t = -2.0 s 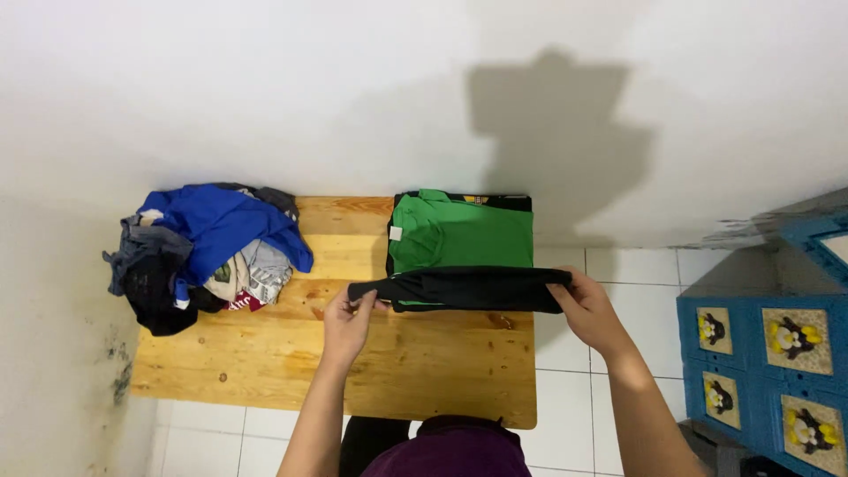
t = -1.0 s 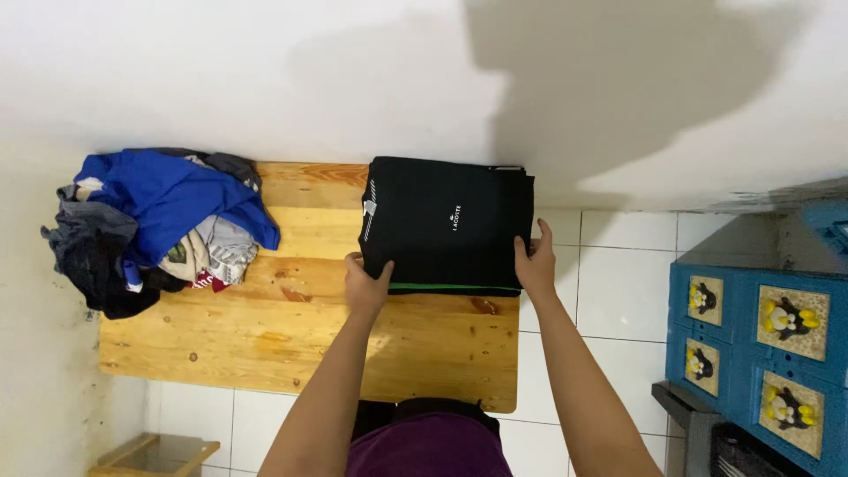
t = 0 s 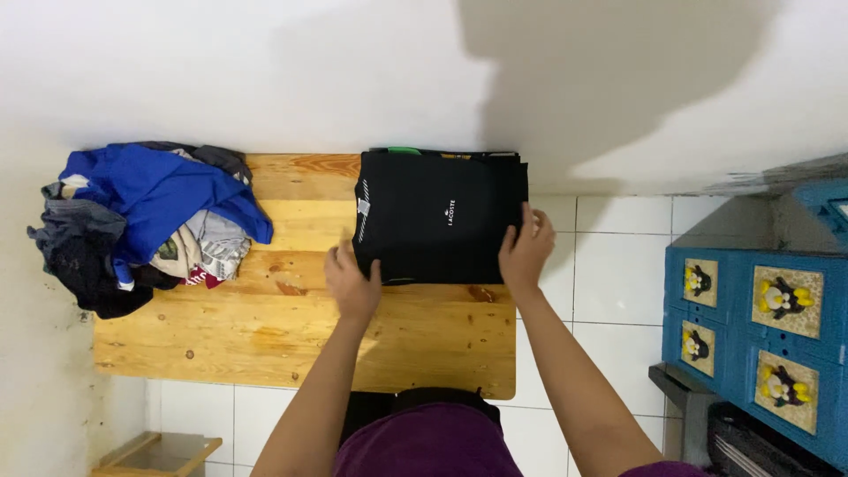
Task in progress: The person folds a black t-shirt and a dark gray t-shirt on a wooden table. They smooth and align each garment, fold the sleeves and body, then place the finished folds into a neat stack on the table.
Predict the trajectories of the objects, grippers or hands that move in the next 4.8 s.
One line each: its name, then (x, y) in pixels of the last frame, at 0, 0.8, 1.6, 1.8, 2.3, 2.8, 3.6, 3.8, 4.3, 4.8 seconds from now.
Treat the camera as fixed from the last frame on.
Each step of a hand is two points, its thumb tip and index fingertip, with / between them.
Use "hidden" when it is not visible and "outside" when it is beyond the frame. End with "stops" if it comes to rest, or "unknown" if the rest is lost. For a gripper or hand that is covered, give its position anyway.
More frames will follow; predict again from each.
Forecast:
left hand: (375, 262)/(345, 242) (391, 296)/(382, 262) outside outside outside outside (60, 306)/outside (90, 292)/(22, 231) (97, 267)/(60, 213) (84, 251)/(38, 206)
right hand: (514, 226)/(527, 200) (411, 279)/(409, 249) outside outside outside outside (47, 331)/(45, 305) (82, 319)/(97, 292) (115, 268)/(158, 227) (144, 249)/(173, 246)

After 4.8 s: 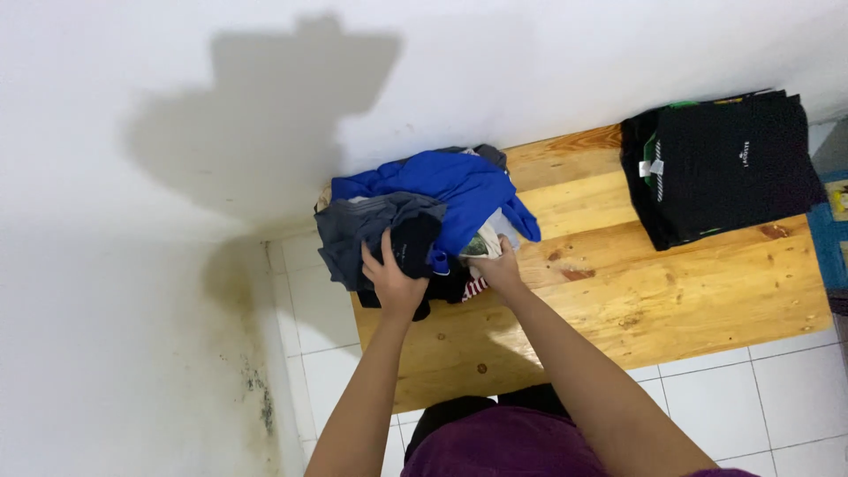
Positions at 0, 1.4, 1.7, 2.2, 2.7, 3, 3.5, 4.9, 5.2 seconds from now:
dark gray AERO t-shirt: (488, 156) (448, 164) (458, 164) (462, 160) (462, 160) (454, 161) (583, 146) (540, 352) (611, 374)
bundle of mixed clothes: (424, 223) (393, 199) (397, 203) (398, 202) (399, 209) (403, 209) (390, 210) (383, 204) (383, 204)
left hand: (425, 269)/(383, 229) (381, 211)/(324, 188) (393, 196)/(364, 174) (388, 202)/(349, 186) (446, 229)/(436, 192) (416, 224)/(406, 196) (387, 218)/(370, 202) (551, 386)/(538, 293) (582, 345)/(583, 300)
right hand: (458, 259)/(482, 250) (377, 236)/(368, 232) (396, 243)/(378, 219) (463, 205)/(473, 198) (471, 193)/(490, 176) (483, 166)/(479, 177) (715, 117)/(699, 96) (578, 348)/(582, 324) (689, 364)/(761, 335)

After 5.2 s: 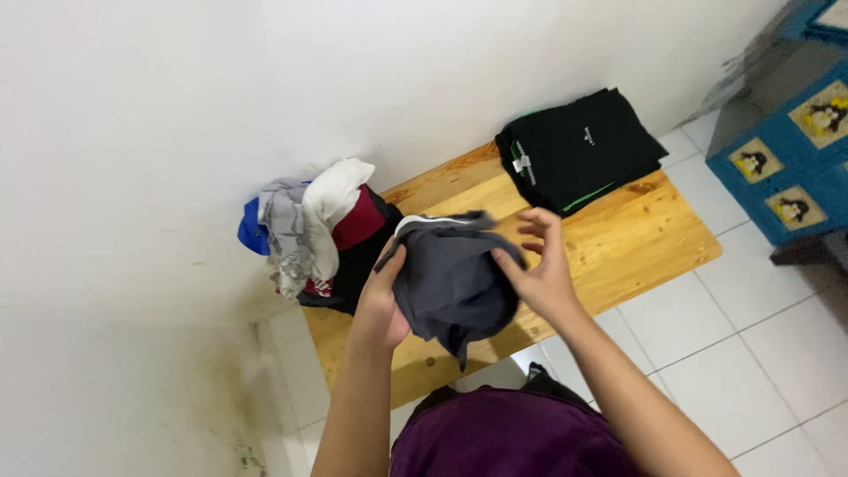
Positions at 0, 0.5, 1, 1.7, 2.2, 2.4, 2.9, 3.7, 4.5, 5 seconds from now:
dark gray AERO t-shirt: (453, 282) (534, 281) (551, 268) (559, 266) (579, 282) (565, 272) (575, 257) (532, 282) (504, 266) (477, 264)
left hand: (404, 251)/(409, 228) (533, 242)/(528, 238) (533, 245)/(546, 227) (500, 251)/(468, 252) (589, 292)/(580, 273) (563, 247)/(559, 232) (587, 257)/(595, 240) (421, 255)/(421, 228) (328, 268)/(344, 245) (341, 246)/(337, 278)
right hand: (495, 254)/(527, 216) (567, 291)/(570, 296) (610, 289)/(583, 254) (624, 237)/(618, 229) (586, 265)/(591, 239) (585, 293)/(585, 263) (575, 289)/(571, 272) (656, 252)/(640, 237) (661, 207)/(659, 199) (674, 209)/(667, 203)

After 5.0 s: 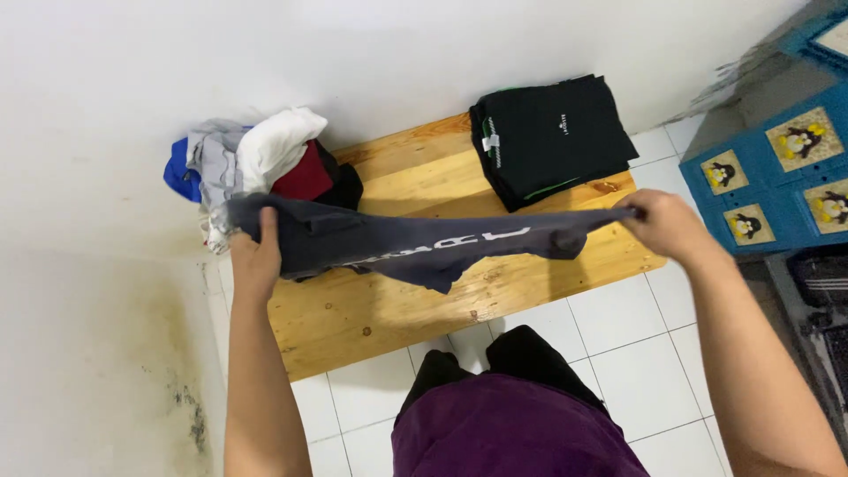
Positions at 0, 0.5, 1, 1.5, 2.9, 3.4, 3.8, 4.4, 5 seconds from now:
dark gray AERO t-shirt: (417, 245) (483, 245) (494, 256) (504, 237) (478, 246) (487, 247) stops
left hand: (268, 207)/(266, 240) (380, 288)/(376, 288) (370, 302)/(370, 304) (345, 277)/(341, 261) (387, 333)/(388, 333) (372, 334)/(368, 333) (388, 333)/(385, 328) (394, 327)/(395, 323) (365, 322)/(369, 320)
right hand: (622, 219)/(618, 211) (614, 191)/(612, 192) (638, 205)/(630, 203) (656, 138)/(656, 141) (607, 272)/(603, 275) (587, 301)/(583, 288) (592, 283)/(599, 271) (585, 279)/(588, 278) (587, 279)/(589, 264)

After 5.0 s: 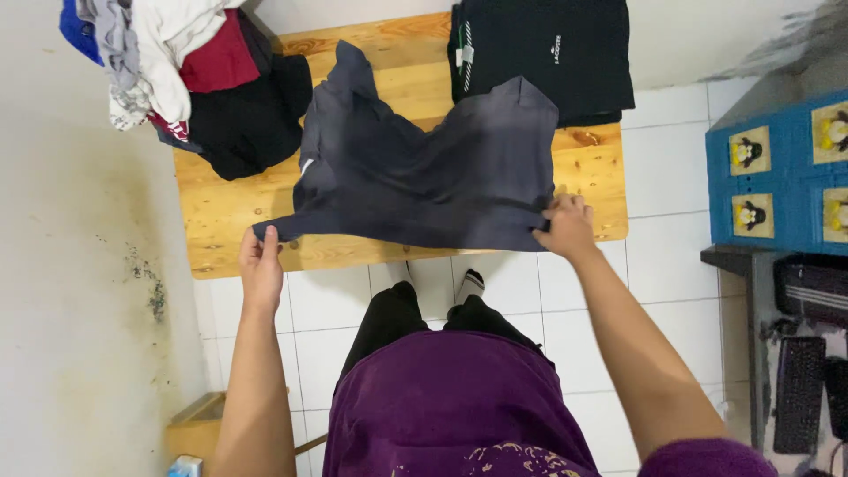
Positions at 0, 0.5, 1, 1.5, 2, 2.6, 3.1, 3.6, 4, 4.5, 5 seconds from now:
dark gray AERO t-shirt: (427, 172) (427, 136) (465, 131) (444, 190) (434, 23) (445, 129) (429, 173) (432, 160) outside (457, 82) (436, 169)
left hand: (269, 233)/(274, 232) (163, 180)/(178, 181) (248, 219)/(244, 193) (204, 156)/(213, 155) outside (296, 236)/(301, 232) (300, 254)/(299, 260) (253, 171)/(259, 182) outside (217, 187)/(212, 197) (298, 252)/(301, 261)
right hand: (534, 235)/(542, 221) (688, 123)/(706, 107) (775, 37)/(766, 14) (699, 84)/(689, 84) outside (607, 209)/(602, 206) (587, 246)/(583, 241) (612, 141)/(607, 130) outside (694, 162)/(699, 166) (596, 233)/(590, 228)

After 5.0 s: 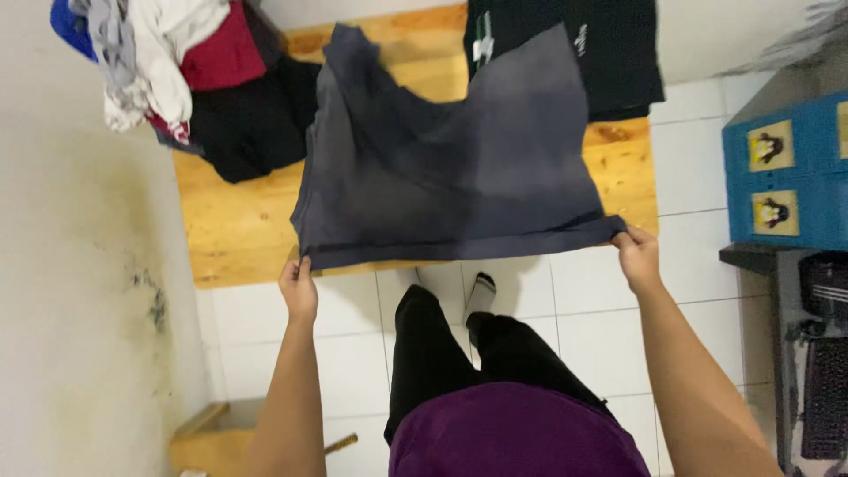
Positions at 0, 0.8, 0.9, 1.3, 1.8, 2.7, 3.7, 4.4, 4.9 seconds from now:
left hand: (305, 259)/(308, 268) (342, 274)/(334, 275) (336, 266)/(331, 269) (319, 206)/(299, 199) (313, 242)/(298, 239) (388, 235)/(365, 211) (370, 250)/(341, 226) (318, 254)/(316, 245) (322, 236)/(296, 234)
right hand: (617, 235)/(610, 230) (607, 239)/(606, 242) (608, 239)/(604, 244) (598, 198)/(609, 178) (592, 215)/(598, 198) (499, 231)/(494, 204) (403, 219)/(398, 199) (361, 237)/(357, 236) (378, 233)/(368, 220)

